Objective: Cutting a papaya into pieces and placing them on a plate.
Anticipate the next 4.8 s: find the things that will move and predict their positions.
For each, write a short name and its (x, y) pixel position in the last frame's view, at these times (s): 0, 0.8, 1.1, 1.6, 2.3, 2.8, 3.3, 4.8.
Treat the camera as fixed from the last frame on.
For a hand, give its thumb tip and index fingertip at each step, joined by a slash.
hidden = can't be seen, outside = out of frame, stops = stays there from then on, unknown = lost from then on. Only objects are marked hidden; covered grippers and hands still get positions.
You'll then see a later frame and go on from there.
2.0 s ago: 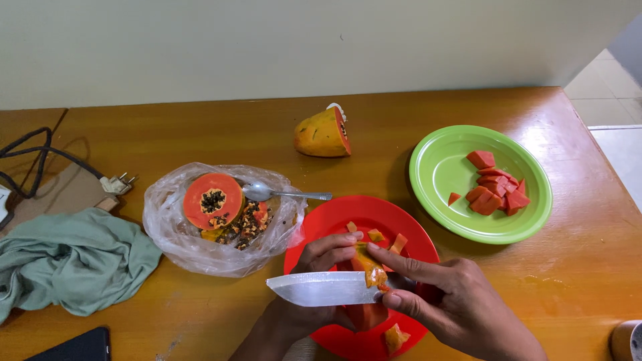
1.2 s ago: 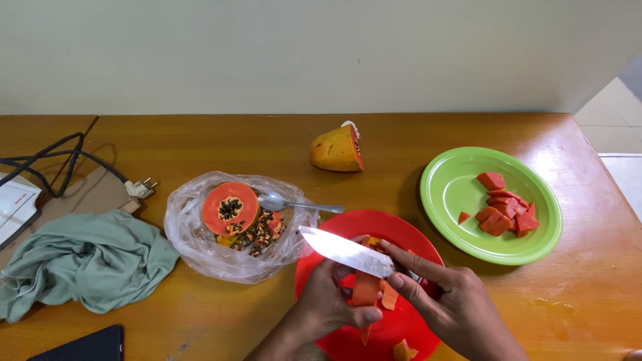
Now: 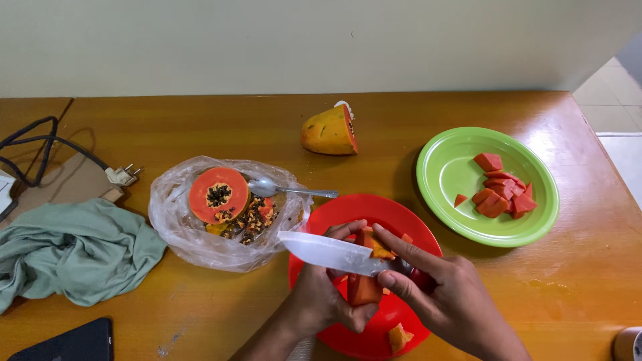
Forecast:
kitchen knife with red handle: (359, 261) (360, 274) (357, 281) (359, 273) (359, 266) (358, 283) (358, 287) (363, 257)
thick ring-shaped papaya slice: (366, 269) (363, 270) (362, 268) (363, 271) (367, 263) (357, 262) (356, 263) (362, 255)
left hand: (379, 320)/(359, 225) (365, 314)/(358, 228) (362, 316)/(357, 226) (363, 317)/(356, 229) (365, 300)/(361, 224) (366, 303)/(350, 222) (361, 304)/(349, 220) (374, 300)/(358, 216)
right hand: (384, 279)/(377, 228) (387, 288)/(373, 233) (385, 293)/(374, 232) (387, 289)/(374, 238) (382, 284)/(382, 235) (383, 297)/(380, 236) (385, 303)/(378, 240) (387, 276)/(384, 224)

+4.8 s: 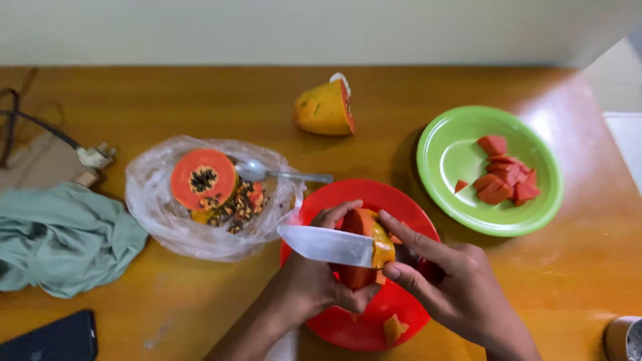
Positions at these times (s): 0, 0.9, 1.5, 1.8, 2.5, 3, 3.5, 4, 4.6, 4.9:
kitchen knife with red handle: (361, 251) (351, 294) (352, 285) (349, 289) (353, 279) (355, 236) (362, 210) (369, 207) (377, 254) (350, 290)
thick ring-shaped papaya slice: (360, 248) (358, 269) (354, 268) (354, 267) (357, 274) (358, 257) (355, 248) (347, 247) (350, 258) (361, 262)
left hand: (373, 295)/(356, 205) (361, 310)/(350, 222) (363, 320)/(350, 221) (366, 309)/(349, 222) (364, 324)/(355, 224) (361, 285)/(353, 220) (357, 278)/(350, 212) (340, 270)/(344, 211) (349, 302)/(342, 214) (369, 304)/(349, 215)
right hand: (388, 272)/(385, 216) (386, 308)/(379, 243) (388, 303)/(377, 248) (383, 307)/(375, 243) (391, 298)/(376, 243) (388, 261)/(376, 218) (395, 245)/(396, 266) (415, 254)/(392, 216) (403, 278)/(393, 210) (375, 309)/(380, 227)

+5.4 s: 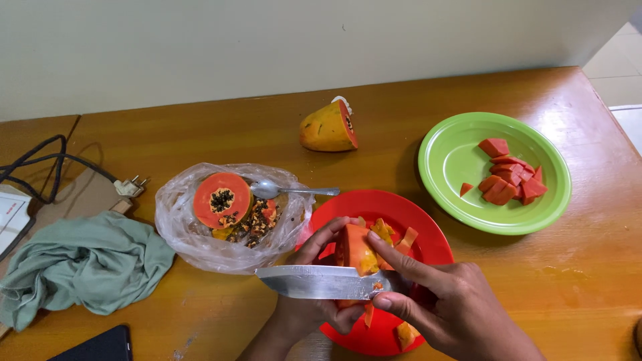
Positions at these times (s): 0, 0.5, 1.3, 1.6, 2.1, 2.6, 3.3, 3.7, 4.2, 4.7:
kitchen knife with red handle: (349, 284) (345, 277) (347, 292) (349, 279) (377, 219) (348, 276) (350, 258) (394, 205) (398, 215) (483, 165)
thick ring-shaped papaya slice: (355, 261) (355, 268) (357, 273) (359, 278) (343, 248) (350, 244) (352, 249) (327, 235) (308, 231) (296, 229)
left hand: (366, 309)/(347, 221) (366, 319)/(344, 222) (364, 318)/(351, 228) (364, 329)/(350, 231) (356, 279)/(327, 210) (356, 288)/(331, 211) (369, 286)/(339, 216) (328, 253)/(322, 207) (305, 246)/(302, 208) (290, 247)/(291, 202)
right hand: (381, 301)/(373, 241) (382, 298)/(375, 239) (382, 310)/(365, 240) (387, 299)/(366, 247) (411, 261)/(386, 228) (375, 298)/(370, 231) (376, 283)/(369, 237) (428, 250)/(399, 224) (409, 250)/(435, 179) (484, 208)/(513, 165)

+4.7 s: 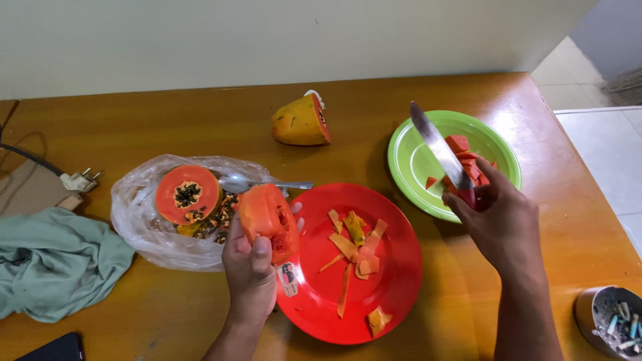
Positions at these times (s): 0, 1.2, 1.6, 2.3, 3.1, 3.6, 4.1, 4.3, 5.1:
kitchen knife with red handle: (447, 160) (437, 185) (437, 185) (443, 187) (465, 167) (473, 178) stops
thick ring-shaped papaya slice: (269, 223) (177, 212) (149, 252) (382, 192) (432, 172) (431, 161) stops
red plastic plate: (345, 263) (345, 263) (342, 266) (347, 276) (347, 276) (346, 276) (316, 255) (254, 225) (230, 224)
bunch of papaya peel scraps: (356, 247) (356, 247) (356, 247) (356, 247) (356, 247) (356, 247) (343, 224) (292, 197) (276, 182)
left hand: (263, 241)/(262, 195) (143, 237)/(176, 179) (112, 267)/(148, 215) (404, 223)/(378, 151) (432, 175)/(426, 138) (238, 244)/(231, 220) (170, 267)/(166, 240) (256, 316)/(250, 302) (286, 211)/(298, 191)
right hand: (448, 201)/(474, 160) (435, 259)/(432, 231) (407, 270)/(411, 246) (471, 244)/(469, 238) (477, 201)/(479, 189) (404, 265)/(405, 248) (408, 238)/(409, 219) (349, 207)/(359, 191) (332, 213)/(346, 197)

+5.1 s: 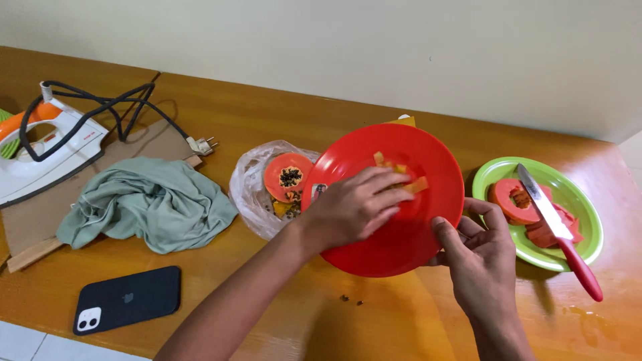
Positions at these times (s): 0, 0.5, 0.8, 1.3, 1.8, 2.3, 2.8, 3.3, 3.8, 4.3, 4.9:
kitchen knife with red handle: (556, 226) (556, 226) (556, 226) (556, 226) (556, 226) (556, 226) (556, 226) (556, 226) (556, 226) (556, 226) (517, 294)
red plastic plate: (383, 200) (397, 188) (385, 187) (391, 180) (377, 168) (438, 169) (460, 183) (449, 294) (447, 285) stops
bunch of papaya peel scraps: (397, 180) (331, 208) (390, 173) (362, 188) (350, 196) (336, 205) (323, 204) (319, 208) stops
left hand: (396, 208)/(413, 193) (327, 211)/(325, 206) (401, 185)/(395, 144) (366, 196)/(369, 193) (346, 213)/(351, 201) (335, 212)/(336, 206) (306, 219)/(321, 212) (348, 242)/(354, 221) (352, 309)/(360, 292) (352, 302)/(365, 296) (339, 302)/(349, 287)
right hand: (440, 219)/(453, 209) (446, 213)/(465, 200) (434, 215)/(452, 203) (437, 210)/(456, 201) (425, 208)/(446, 193) (483, 218)/(515, 212) (503, 235)/(538, 231) (510, 333)/(520, 327) (515, 334)/(519, 308) (596, 298)/(598, 282) (549, 348)/(542, 313)

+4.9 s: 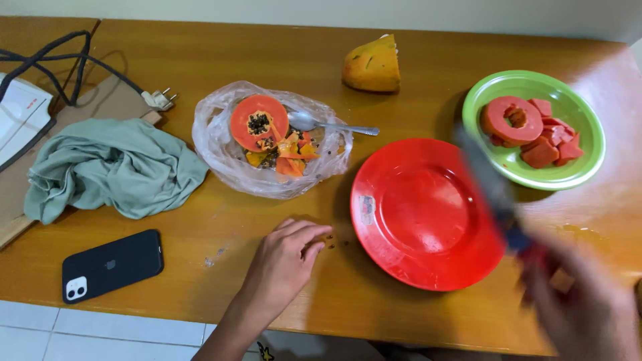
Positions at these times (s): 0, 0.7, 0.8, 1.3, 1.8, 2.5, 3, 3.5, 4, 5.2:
kitchen knife with red handle: (505, 216) (384, 313) (383, 315) (366, 281) (324, 204) (301, 146) (331, 146) (485, 122) (581, 113) (623, 145)
left hand: (322, 244)/(330, 228) (332, 246)/(329, 214) (332, 245)/(329, 214) (320, 222)/(312, 186) (280, 149)/(245, 116) (272, 161)/(294, 140) (282, 160)/(255, 179) (262, 177)/(266, 172) (315, 188)/(300, 153) (507, 153)/(513, 99)
right hand: (535, 264)/(529, 232) (406, 348)/(402, 319) (404, 347)/(399, 317) (391, 318)/(380, 282) (348, 235)/(341, 207) (321, 173)/(318, 152) (351, 177)/(348, 160) (493, 156)/(496, 140) (573, 146)/(581, 134) (585, 169)/(588, 173)

